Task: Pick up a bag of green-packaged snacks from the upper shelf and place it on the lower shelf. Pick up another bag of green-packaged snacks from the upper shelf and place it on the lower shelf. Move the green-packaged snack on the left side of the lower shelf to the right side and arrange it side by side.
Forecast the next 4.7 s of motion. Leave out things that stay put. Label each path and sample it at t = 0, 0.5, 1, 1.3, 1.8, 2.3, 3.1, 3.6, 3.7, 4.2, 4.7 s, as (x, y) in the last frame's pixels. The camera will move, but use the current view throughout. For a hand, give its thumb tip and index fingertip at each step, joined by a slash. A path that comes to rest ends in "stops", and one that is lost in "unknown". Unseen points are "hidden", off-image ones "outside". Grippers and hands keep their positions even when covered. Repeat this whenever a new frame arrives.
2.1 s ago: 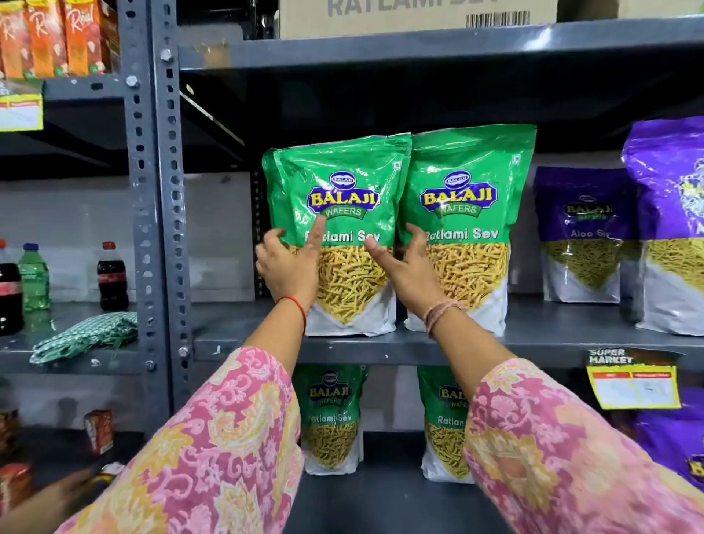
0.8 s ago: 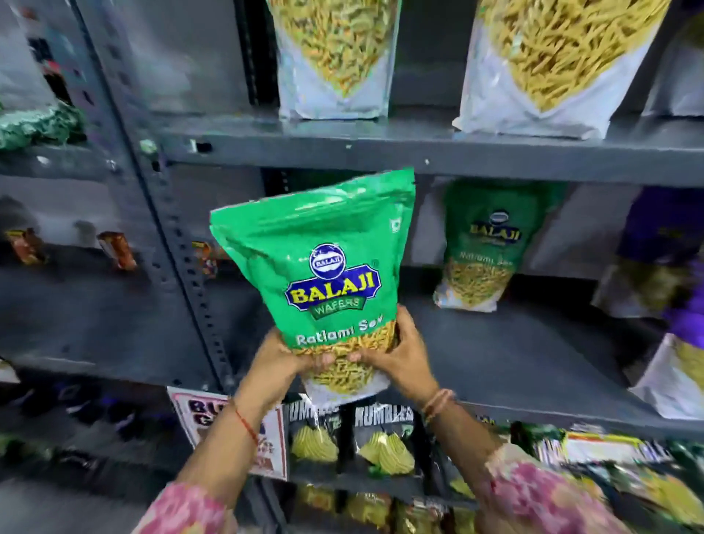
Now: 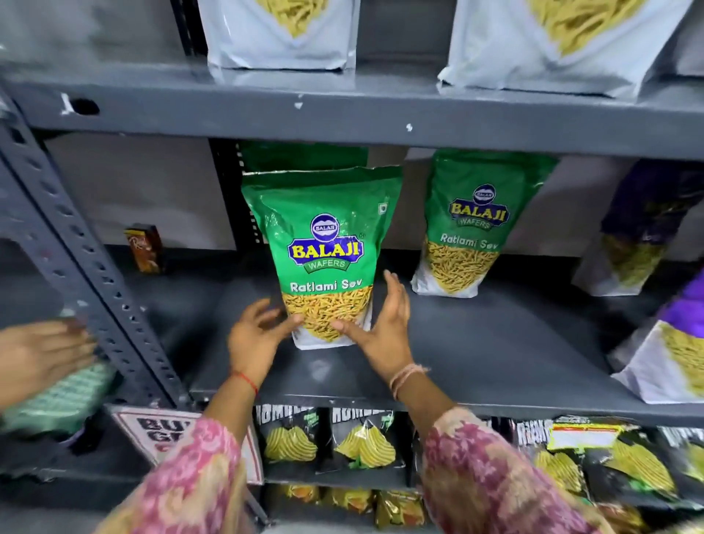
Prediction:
green Balaji Ratlami Sev bag: (561, 33) (561, 33) outside outside (466, 274) (457, 279) (458, 286) stops
green Balaji Ratlami Sev bag: (284, 24) (284, 24) (284, 24) (284, 24) (284, 24) (284, 24) (284, 24) outside outside outside outside
left hand: (300, 317)/(285, 300) outside outside (643, 379)/(558, 230) (450, 349)/(420, 300) (433, 360)/(402, 313) outside outside outside outside outside
right hand: (330, 321)/(384, 272) outside outside (695, 353)/outside (458, 355)/(482, 321) (445, 364)/(491, 317) outside outside outside outside outside

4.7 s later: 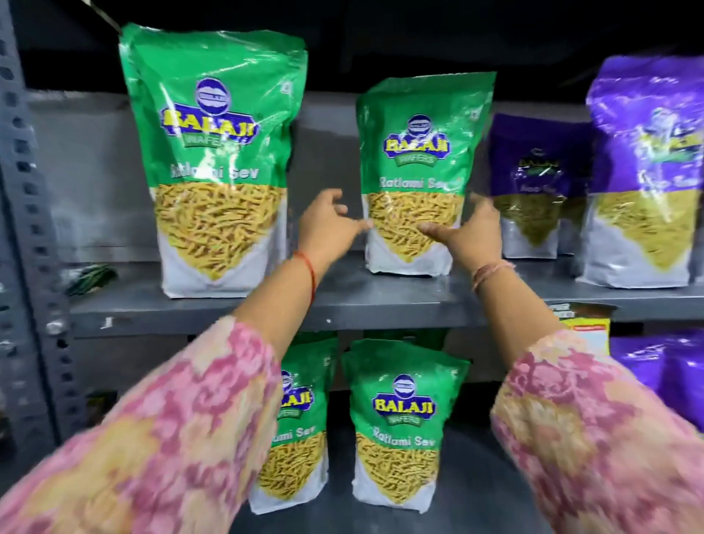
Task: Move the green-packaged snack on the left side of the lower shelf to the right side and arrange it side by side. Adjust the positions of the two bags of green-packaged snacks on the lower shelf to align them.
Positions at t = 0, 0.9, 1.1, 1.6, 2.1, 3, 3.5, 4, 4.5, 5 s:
green Balaji Ratlami Sev bag: (296, 423) (296, 423) (296, 423) (296, 423) (296, 423) (253, 427) (254, 442) stops
green Balaji Ratlami Sev bag: (400, 425) (400, 425) (400, 425) (400, 425) (400, 425) (400, 425) (400, 425) (400, 425) (400, 425) (443, 421)
green Balaji Ratlami Sev bag: (418, 176) (456, 171) (453, 172) (454, 199) (454, 199) (454, 199) (454, 199) (454, 199) hidden hidden
left hand: (373, 222)/(345, 199) (438, 266)/(407, 235) (438, 267)/(406, 236) (415, 247)/(390, 219) (263, 464)/(222, 442) (234, 512)/(234, 473) (238, 528)/(234, 490) (234, 533)/(226, 489) (375, 500)/(341, 437) (417, 525)/(399, 472)
right hand: (418, 222)/(466, 200) (476, 253)/(482, 245) (474, 252)/(478, 244) (482, 251)/(523, 218) (304, 496)/(339, 432) (263, 518)/(284, 469) (266, 528)/(290, 478) outside/(310, 473) (407, 505)/(434, 455) (450, 512)/(456, 466)

